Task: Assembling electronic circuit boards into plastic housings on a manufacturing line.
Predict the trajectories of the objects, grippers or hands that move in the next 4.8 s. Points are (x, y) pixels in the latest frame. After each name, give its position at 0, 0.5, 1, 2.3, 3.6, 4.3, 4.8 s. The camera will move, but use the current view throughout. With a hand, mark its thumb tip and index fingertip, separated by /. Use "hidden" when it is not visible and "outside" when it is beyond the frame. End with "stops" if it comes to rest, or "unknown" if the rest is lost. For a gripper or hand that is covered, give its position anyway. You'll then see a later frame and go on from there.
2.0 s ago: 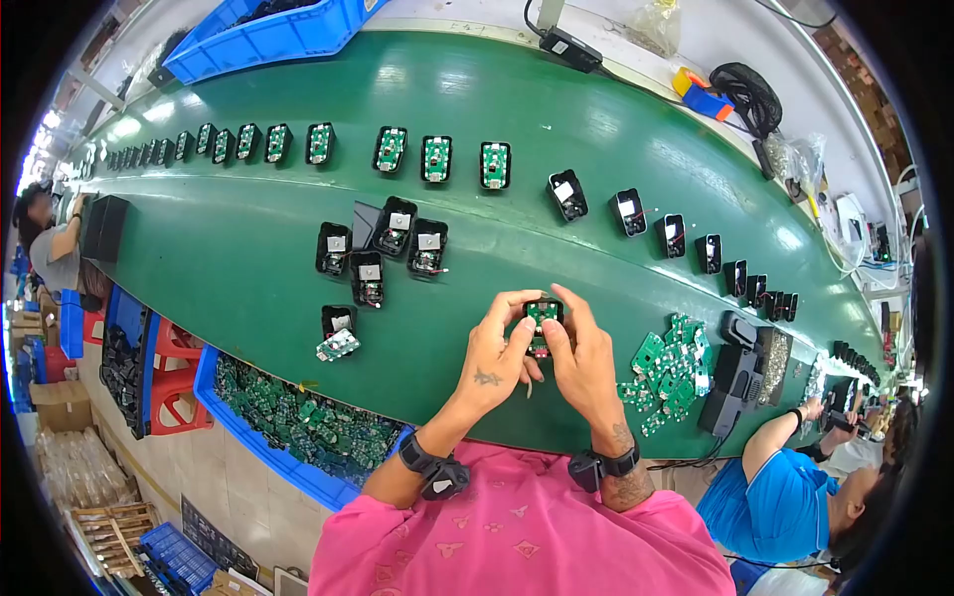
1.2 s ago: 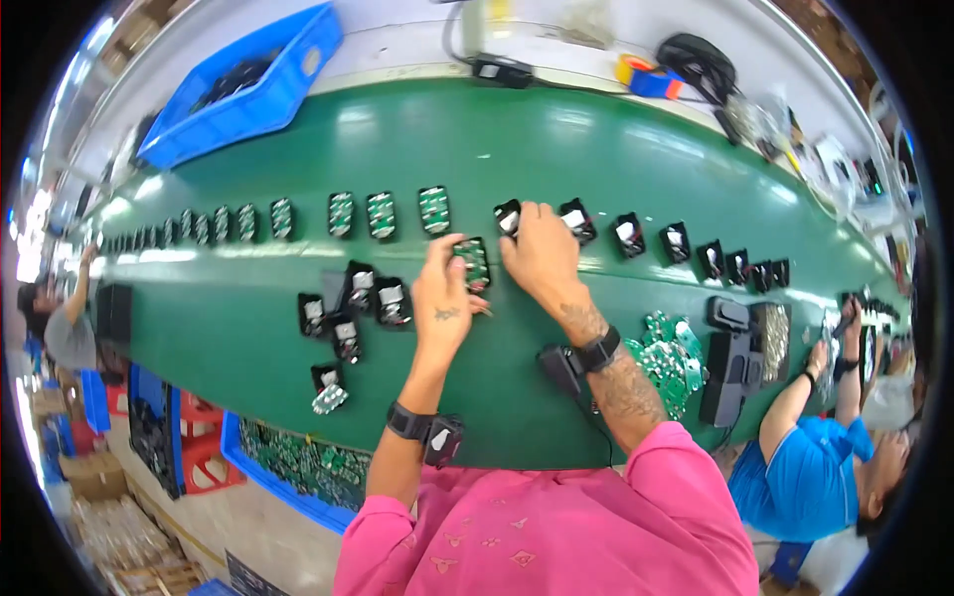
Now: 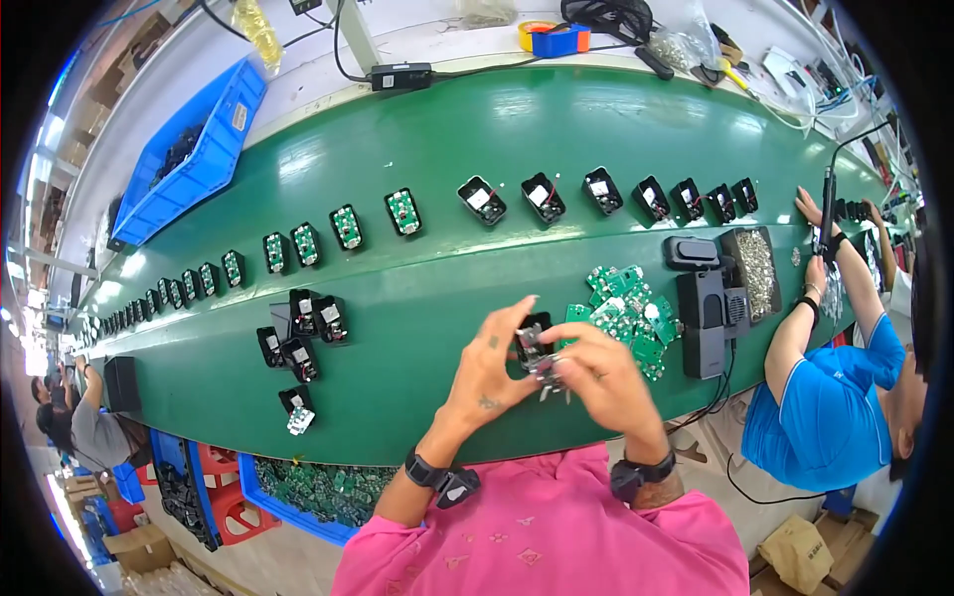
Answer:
black plastic housing: (534, 340) (513, 362) (511, 366) (524, 361) (515, 373) (506, 387) (509, 380)
green circuit board: (549, 368) (526, 370) (531, 354) (529, 369) (517, 391) (521, 396) (536, 354)
left hand: (543, 369)/(531, 296) (530, 389)/(526, 364) (512, 366)/(518, 359) (522, 373)/(508, 322) (509, 397)/(495, 345) (504, 405)/(497, 365) (523, 396)/(510, 338)
right hand: (563, 358)/(557, 359) (533, 360)/(523, 368) (541, 356)/(541, 342) (520, 370)/(518, 358) (530, 404)/(539, 403) (525, 411)/(531, 409) (544, 358)/(554, 367)

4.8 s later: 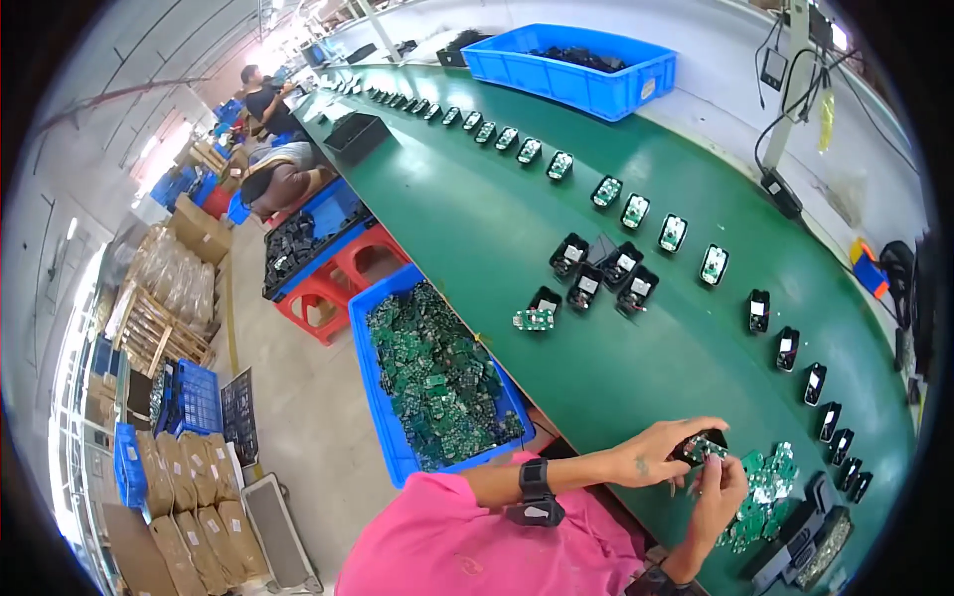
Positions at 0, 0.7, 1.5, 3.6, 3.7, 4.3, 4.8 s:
black plastic housing: (698, 446) (708, 444) (700, 432) (691, 432) (692, 428) (708, 274) (722, 272)
black plastic housing: (757, 310) (757, 310) (757, 310) (757, 310) (757, 310) (739, 303) (715, 387)
green circuit board: (707, 450) (718, 454) (699, 440) (689, 435) (690, 431) (708, 272) (722, 272)
left hand: (687, 465)/(724, 420) (703, 453)/(730, 423) (691, 444)/(709, 411) (694, 419)/(704, 403) (693, 416)/(704, 399) (711, 264)/(716, 256) (719, 307)/(713, 308)
right hand: (709, 458)/(705, 470) (735, 443)/(724, 463) (708, 443)/(703, 459) (701, 430)/(714, 406) (702, 427)/(715, 403) (739, 333)/(747, 293) (759, 452)/(786, 434)

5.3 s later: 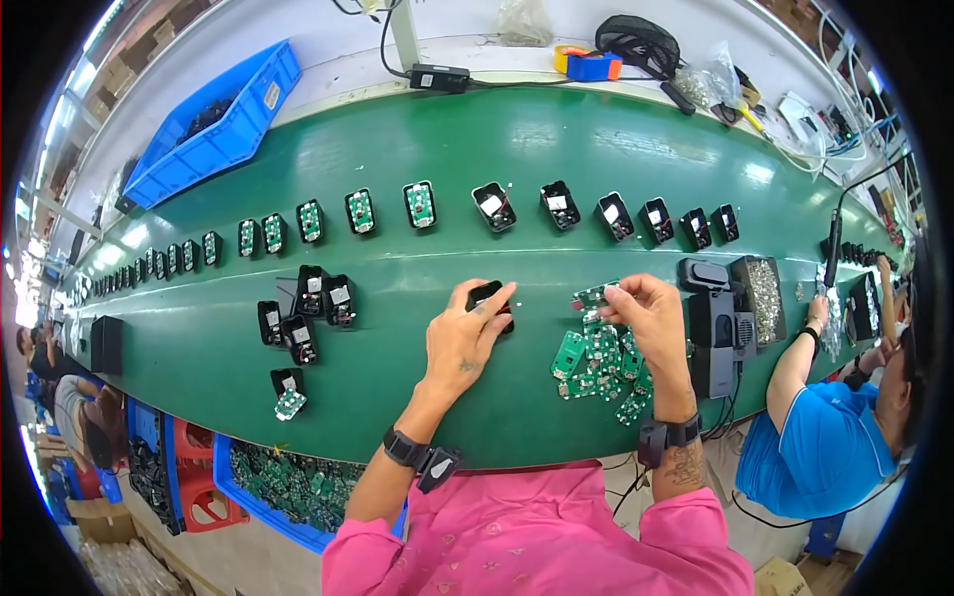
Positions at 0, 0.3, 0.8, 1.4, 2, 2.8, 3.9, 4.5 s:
black plastic housing: (490, 307) (520, 341) (499, 338) (519, 335) (541, 345) (502, 354) (464, 380) (474, 379)
green circuit board: (595, 298) (565, 324) (533, 337) (519, 346) (509, 354) (491, 379) (494, 372) (506, 383)
left hand: (506, 321)/(507, 287) (513, 334)/(520, 317) (515, 343)/(516, 330) (527, 365)/(512, 310) (537, 352)/(532, 314) (507, 383)/(508, 329) (496, 385)/(485, 320) (507, 371)/(501, 327)
right hand: (609, 290)/(611, 294) (582, 310)/(576, 324) (550, 324)/(550, 344) (537, 333)/(540, 348) (546, 343)/(539, 332) (528, 391)/(533, 387) (542, 327)/(543, 339) (548, 326)/(560, 352)

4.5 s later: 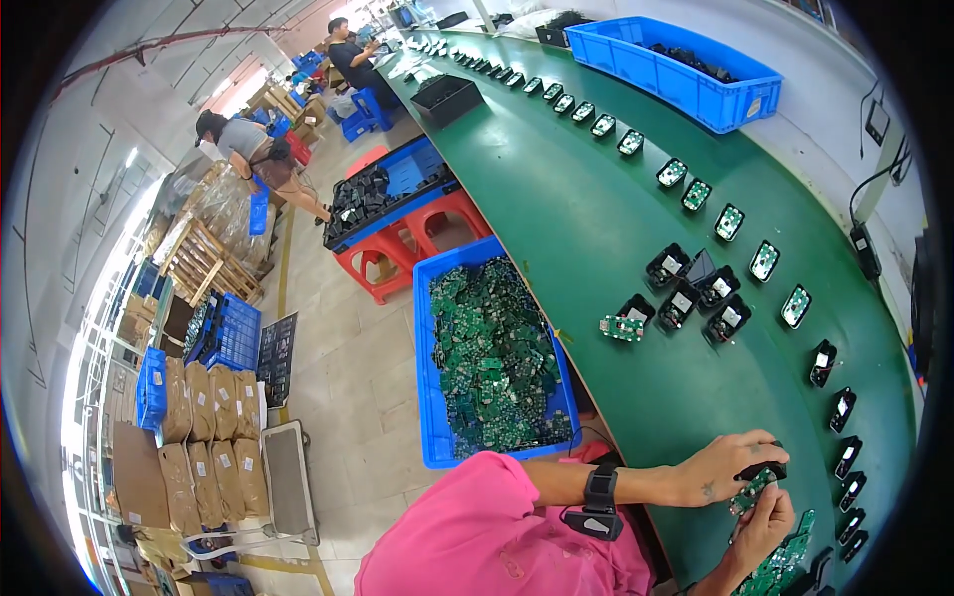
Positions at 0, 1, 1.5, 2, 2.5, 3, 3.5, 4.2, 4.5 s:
black plastic housing: (762, 472) (808, 458) (814, 455) (810, 396) (821, 354) (862, 367) stops
black plastic housing: (823, 364) (823, 364) (823, 364) (823, 364) (800, 379) (755, 461) (749, 462) (743, 466) (751, 475)
green circuit board: (751, 493) (806, 460) (814, 456) (810, 397) (821, 353) (863, 367) stops
green circuit board: hidden hidden hidden hidden hidden hidden (799, 536) (752, 496) (747, 490)
left hand: (747, 485)/(781, 459) (748, 453)/(759, 437) (746, 452)/(759, 438) (753, 377)/(757, 367) (781, 328)/(787, 313) (789, 387)/(803, 343) (733, 492)/(772, 474) (738, 492)/(749, 485) (739, 502)/(777, 449)
right hand: (775, 487)/(758, 509) (755, 471)/(756, 474) (753, 463)/(769, 442) (774, 403)/(798, 369) (789, 406)/(814, 365) (784, 536)/(812, 529) (795, 539)/(797, 538) (758, 506)/(761, 499) (750, 499)/(757, 491)

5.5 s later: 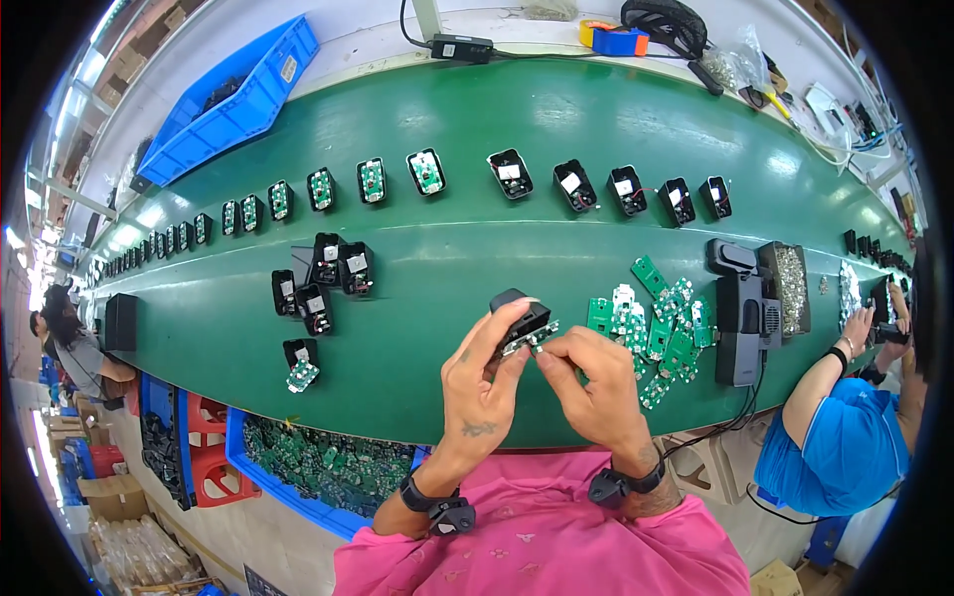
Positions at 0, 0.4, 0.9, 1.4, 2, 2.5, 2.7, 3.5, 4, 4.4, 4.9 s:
black plastic housing: (519, 317) (527, 327) (505, 329) (455, 378) (455, 375) (459, 347) (462, 354) (442, 332) (431, 171) (413, 171) (413, 171)
black plastic housing: (510, 174) (510, 174) (510, 174) (510, 174) (510, 174) (510, 174) (510, 174) (510, 174) (510, 174) (476, 175) (499, 250)
green circuit board: (531, 337) (527, 356) (519, 341) (462, 386) (451, 412) (436, 368) (446, 363) (428, 339) (430, 169) (413, 169) (413, 169)
green circuit board: (648, 274) (648, 274) (648, 274) (648, 274) (648, 274) (648, 274) (648, 274) (648, 274) (648, 274) (645, 269) (549, 348)
left hand: (522, 351)/(513, 303) (525, 366)/(530, 316) (515, 363)/(528, 317) (520, 363)/(512, 303) (521, 349)/(520, 295) (484, 361)/(488, 309) (489, 356)/(489, 315) (470, 312)/(470, 286) (433, 164)/(415, 140) (484, 204)/(460, 155) (535, 371)/(534, 271)
right hand: (544, 360)/(550, 358) (548, 371)/(555, 372) (535, 362)/(542, 362) (561, 317)/(561, 319) (552, 328)/(567, 355) (517, 341)/(530, 359) (513, 348)/(531, 365) (497, 320)/(493, 281) (582, 322)/(587, 298) (652, 281)/(667, 268) (537, 366)/(531, 326)

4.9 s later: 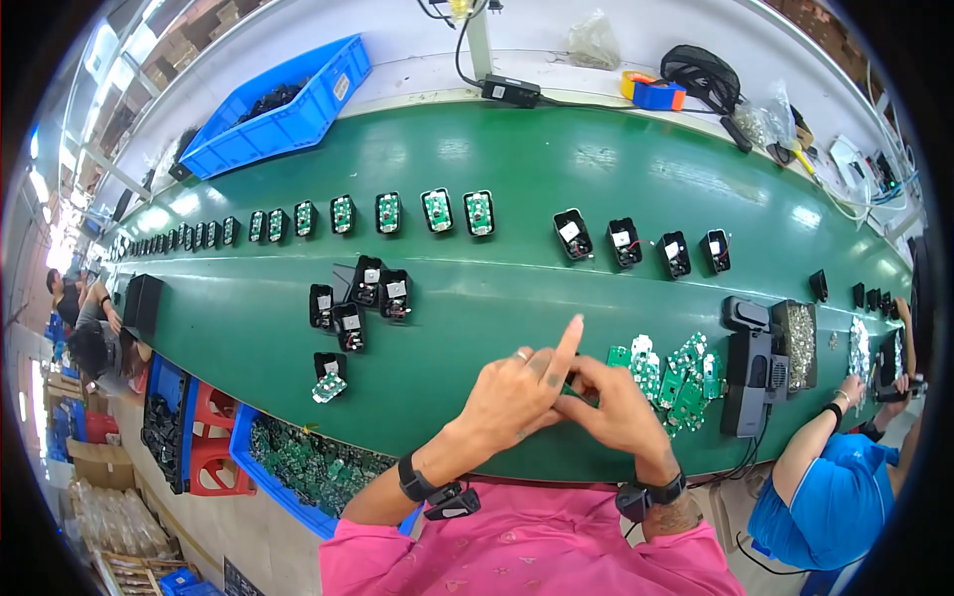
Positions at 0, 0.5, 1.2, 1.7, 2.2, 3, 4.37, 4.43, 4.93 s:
black plastic housing: (539, 294) (553, 385) (549, 396) (561, 410) (577, 409) (563, 386) stops
green circuit board: (574, 389) (547, 408) (590, 369) (621, 356) (600, 380) (563, 395) stops
left hand: (558, 408)/(570, 318) (549, 426)/(560, 389) (548, 389)/(553, 394) (561, 402)/(561, 401) (571, 400)/(574, 410) (556, 397)/(556, 353) (542, 411)/(546, 354) stops
right hand: (562, 405)/(560, 367) (551, 418)/(555, 399) (596, 392)/(597, 358) (604, 381)/(616, 360) (601, 380)/(613, 359) (594, 403)/(601, 390) (561, 420)/(568, 419) stops

